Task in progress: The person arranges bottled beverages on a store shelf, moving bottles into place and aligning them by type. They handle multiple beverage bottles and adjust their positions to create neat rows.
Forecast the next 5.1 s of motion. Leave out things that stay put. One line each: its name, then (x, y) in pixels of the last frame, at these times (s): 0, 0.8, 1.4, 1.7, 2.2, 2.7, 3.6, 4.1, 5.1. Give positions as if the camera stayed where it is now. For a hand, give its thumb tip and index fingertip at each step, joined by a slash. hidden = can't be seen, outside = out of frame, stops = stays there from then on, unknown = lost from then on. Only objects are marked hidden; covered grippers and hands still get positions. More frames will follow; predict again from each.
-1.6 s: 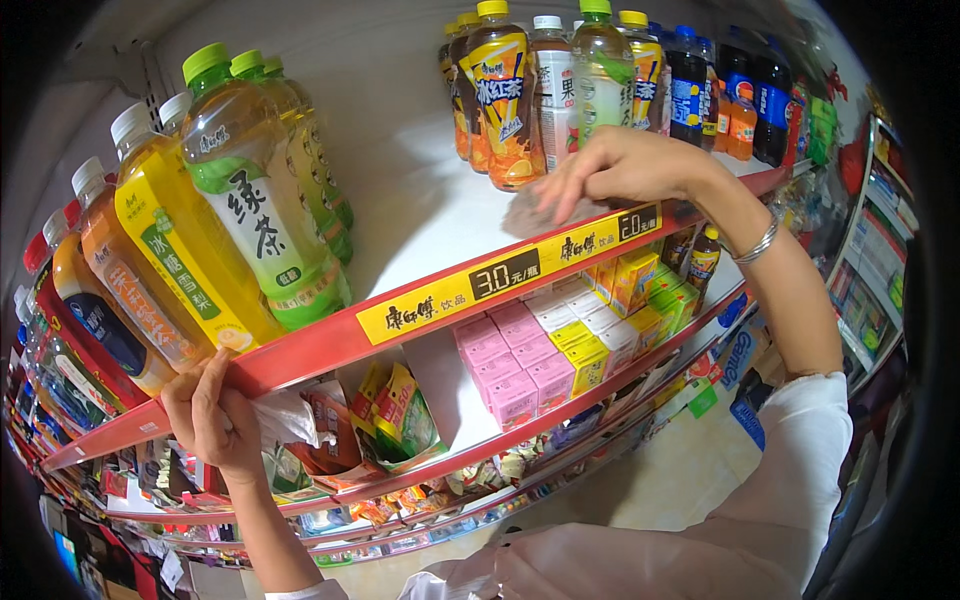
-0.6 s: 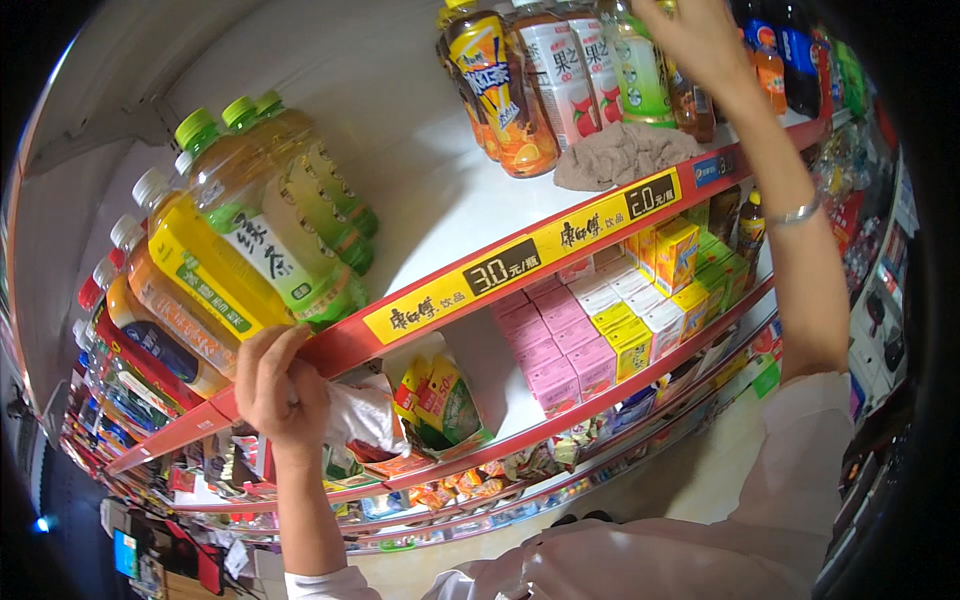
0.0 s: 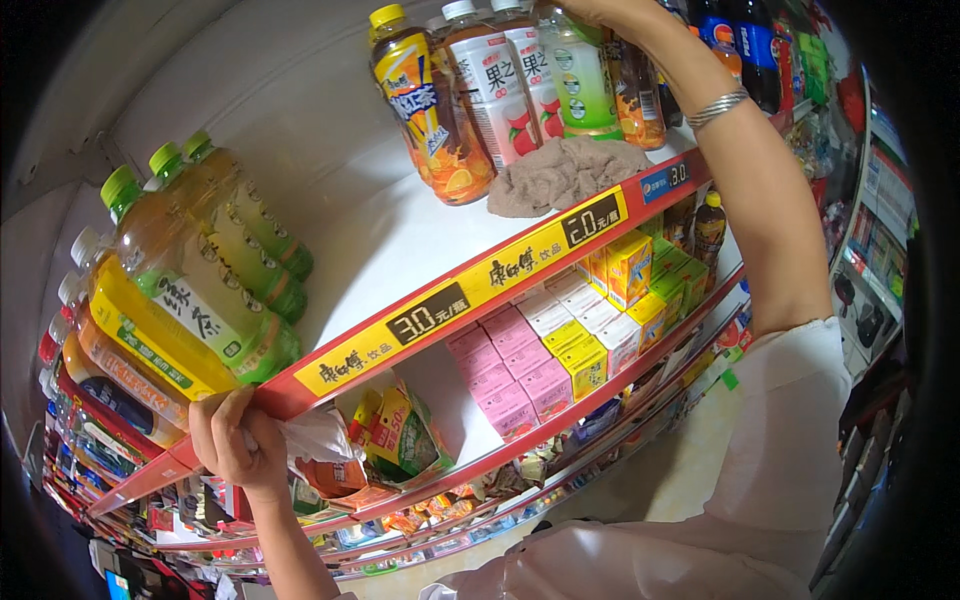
white wipe: (315, 436) (319, 443) (317, 445) (317, 446) (318, 445) (322, 451) (319, 450) (318, 461) (253, 438)
green tea bottle: (582, 75) (290, 158) (298, 194) (289, 187) hidden hidden hidden hidden (272, 167)
yellow-capped iced tea bottle: (429, 108) (429, 108) (429, 108) (429, 108) (417, 116) (303, 194) (234, 241) (298, 194) (233, 235)
left hand: (240, 408)/(241, 387) (250, 409)/(255, 393) (254, 412)/(257, 397) (254, 411)/(257, 397) (258, 406)/(256, 389) (271, 390)/(261, 390) (282, 386)/(270, 378) (288, 386)/(272, 376) (171, 411)/(166, 402)
right hand: outside (236, 100)/(264, 82) (238, 137)/(251, 121) (232, 135)/(242, 128) (377, 32)/(407, 25) (274, 32)/(279, 33) (223, 83)/(221, 76) (365, 255)/(352, 192) (260, 316)/(281, 234)

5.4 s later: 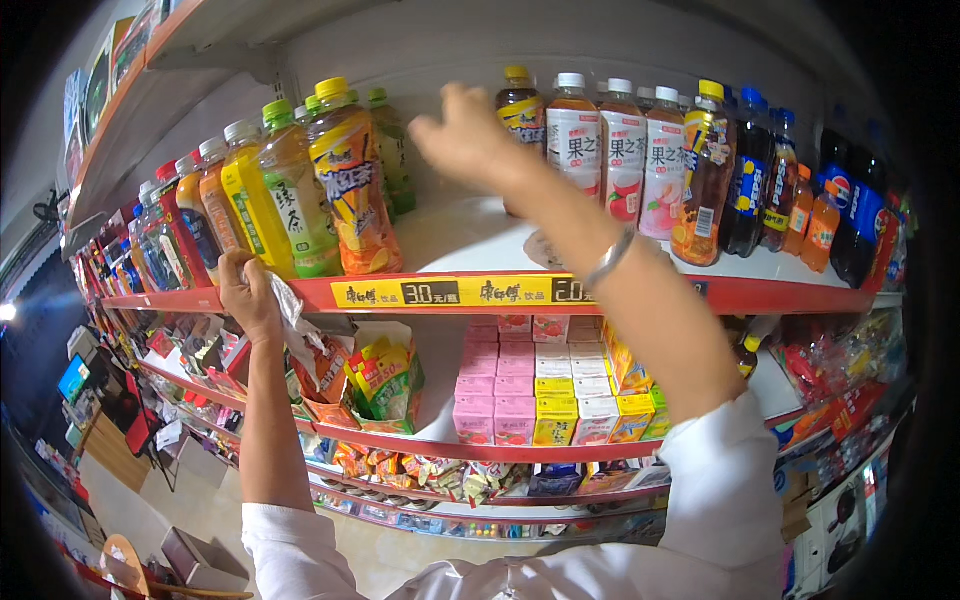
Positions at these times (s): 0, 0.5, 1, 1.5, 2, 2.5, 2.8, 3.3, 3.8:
yellow-capped iced tea bottle: (521, 120) (540, 146) (410, 157) (404, 166) (401, 169) (399, 159) stops
yellow-capped iced tea bottle: (532, 128) (532, 128) (532, 128) (532, 128) (532, 128) (537, 137) (527, 146) (435, 137) (427, 161)
right hand: (407, 124)/(450, 95) (513, 82)/(518, 71) (373, 84)/(387, 78) (354, 93)/(372, 86) (365, 95)/(379, 83) (508, 76)/(517, 73) (507, 86)/(513, 81) (419, 78)/(426, 72) (385, 96)/(403, 87)

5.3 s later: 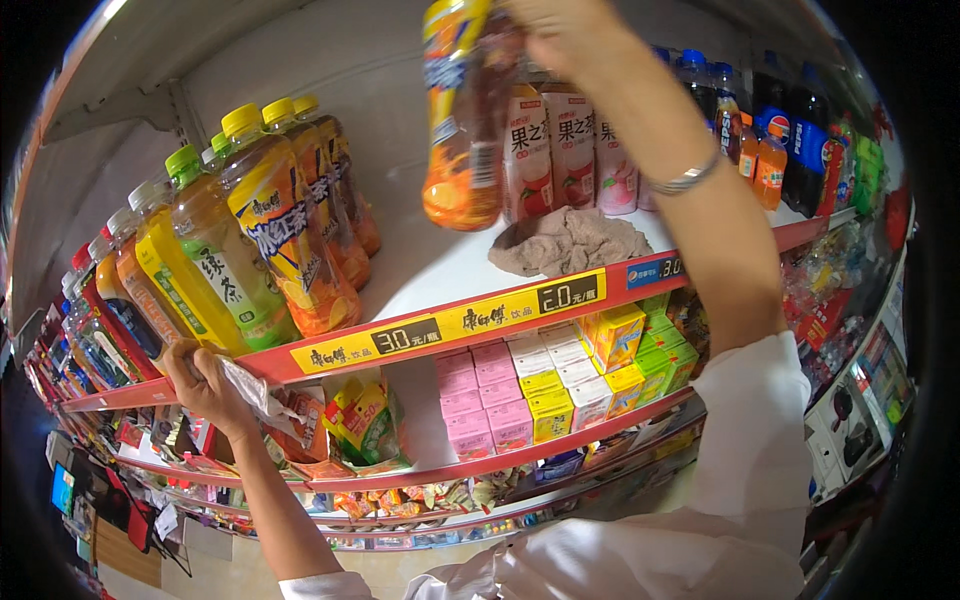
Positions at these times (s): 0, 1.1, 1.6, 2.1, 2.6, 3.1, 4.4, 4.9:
brown cleaning rag: (570, 242) (570, 242) (570, 242) (444, 280) (503, 213) (454, 256) (672, 221) (672, 221)
white wipe: (258, 394) (270, 394) (266, 386) (264, 387) (266, 390) (261, 390) (434, 381) (443, 385)
yellow-capped iced tea bottle: (468, 108) (379, 154) (368, 164) stops
left hand: (195, 351)/(194, 343) (208, 351)/(203, 342) (202, 347)/(201, 338) (203, 351)/(199, 339) (205, 355)/(198, 343) (198, 342)/(196, 335) (363, 327)/(370, 300) (391, 326)/(391, 304)
right hand: outside (326, 93)/(320, 101) (425, 166)/(396, 147) (491, 280)/(454, 283) (454, 199)/(444, 200) (473, 248)/(442, 241) (655, 176)/(622, 156) (495, 68)/(504, 72)

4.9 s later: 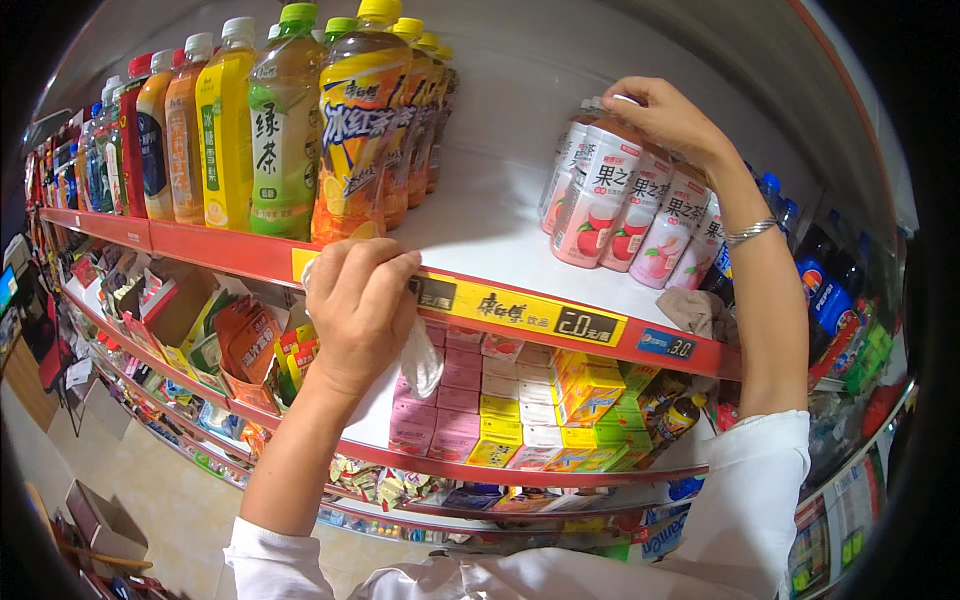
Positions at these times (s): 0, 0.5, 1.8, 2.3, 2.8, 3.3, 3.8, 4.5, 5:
red lychee tea bottle: (597, 187) (465, 163) (442, 148) stops
red lychee tea bottle: (564, 172) (564, 172) (580, 171) (490, 159) (476, 156) stops
red lychee tea bottle: (638, 207) (638, 207) (638, 207) (638, 207) (638, 207) (642, 198) (569, 151) (482, 149) (478, 146)
left hand: (396, 279)/(410, 255) (410, 281)/(419, 263) (384, 281)/(413, 261) (384, 280)/(408, 260) (382, 279)/(408, 258) (370, 283)/(401, 248) (366, 287)/(398, 250) (382, 283)/(413, 251) (361, 285)/(393, 249)
right hand: (602, 101)/(605, 110) (480, 43)/(500, 65) (574, 98)/(599, 102) (481, 54)/(525, 87) (456, 33)/(470, 69) (644, 133)/(649, 119) (573, 77)/(588, 84) (463, 66)/(469, 67) (518, 39)/(523, 38)

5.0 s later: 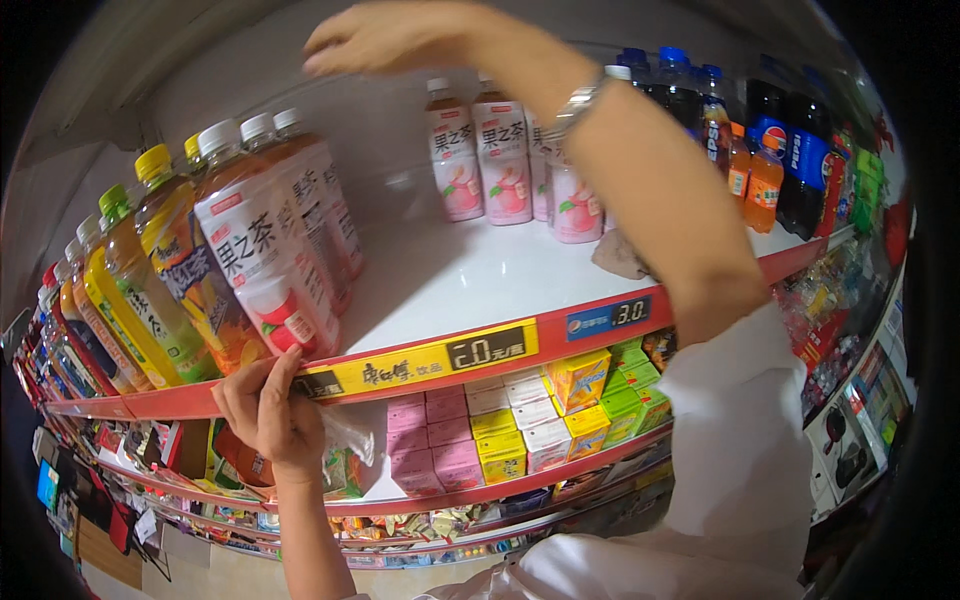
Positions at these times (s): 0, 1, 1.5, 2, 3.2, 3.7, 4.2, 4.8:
pink peach tea bottle: (576, 177) (547, 153) (516, 158) (429, 191) (336, 220) stops
pink peach tea bottle: (454, 153) (454, 153) (454, 153) hidden (466, 150) (444, 147) (394, 188) (388, 199)
left hand: (286, 384)/(291, 344) (280, 383)/(283, 342) (283, 383)/(287, 343) (290, 382)/(294, 342) (294, 379)/(300, 340) (303, 369)/(308, 336) (300, 373)/(310, 334) (296, 374)/(305, 337)
right hand: (314, 71)/(332, 60) (496, 70)/(517, 64) (476, 78)/(504, 73) (390, 77)/(432, 73) (433, 84)/(453, 69) (408, 90)/(427, 72) (344, 105)/(366, 88) (465, 78)/(476, 55)

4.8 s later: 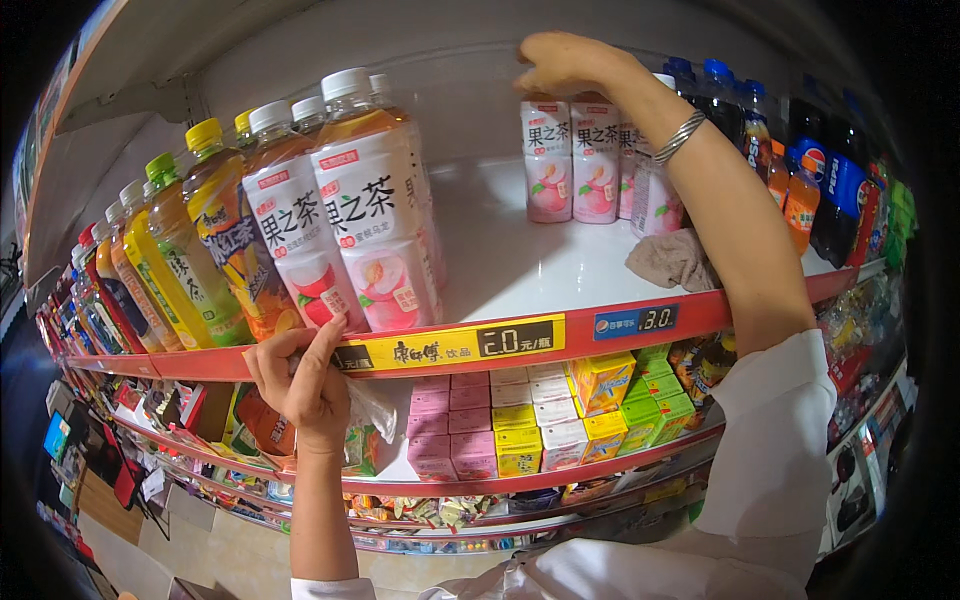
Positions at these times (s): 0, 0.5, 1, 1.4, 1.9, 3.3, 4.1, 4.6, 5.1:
pink peach tea bottle: (547, 153) (517, 157) (428, 177) (424, 176) (429, 165) (429, 165) (429, 165) (429, 165) hidden
pink peach tea bottle: (595, 156) (595, 156) (595, 156) (595, 156) (591, 151) (442, 164) (485, 171) stops
left hand: (320, 352)/(331, 317) (309, 356)/(317, 316) (318, 353)/(324, 316) (309, 359)/(312, 320) (316, 351)/(327, 317) (323, 351)/(326, 318) (323, 348)/(322, 319) (320, 354)/(322, 327) (346, 358)/(346, 337)
right hand: (500, 79)/(512, 56) (473, 86)/(481, 70) (379, 98)/(383, 83) (372, 78)/(393, 80) (567, 81)/(575, 73) (414, 86)/(427, 82) (484, 31)/(510, 51) (554, 85)/(565, 81) (407, 94)/(412, 92)

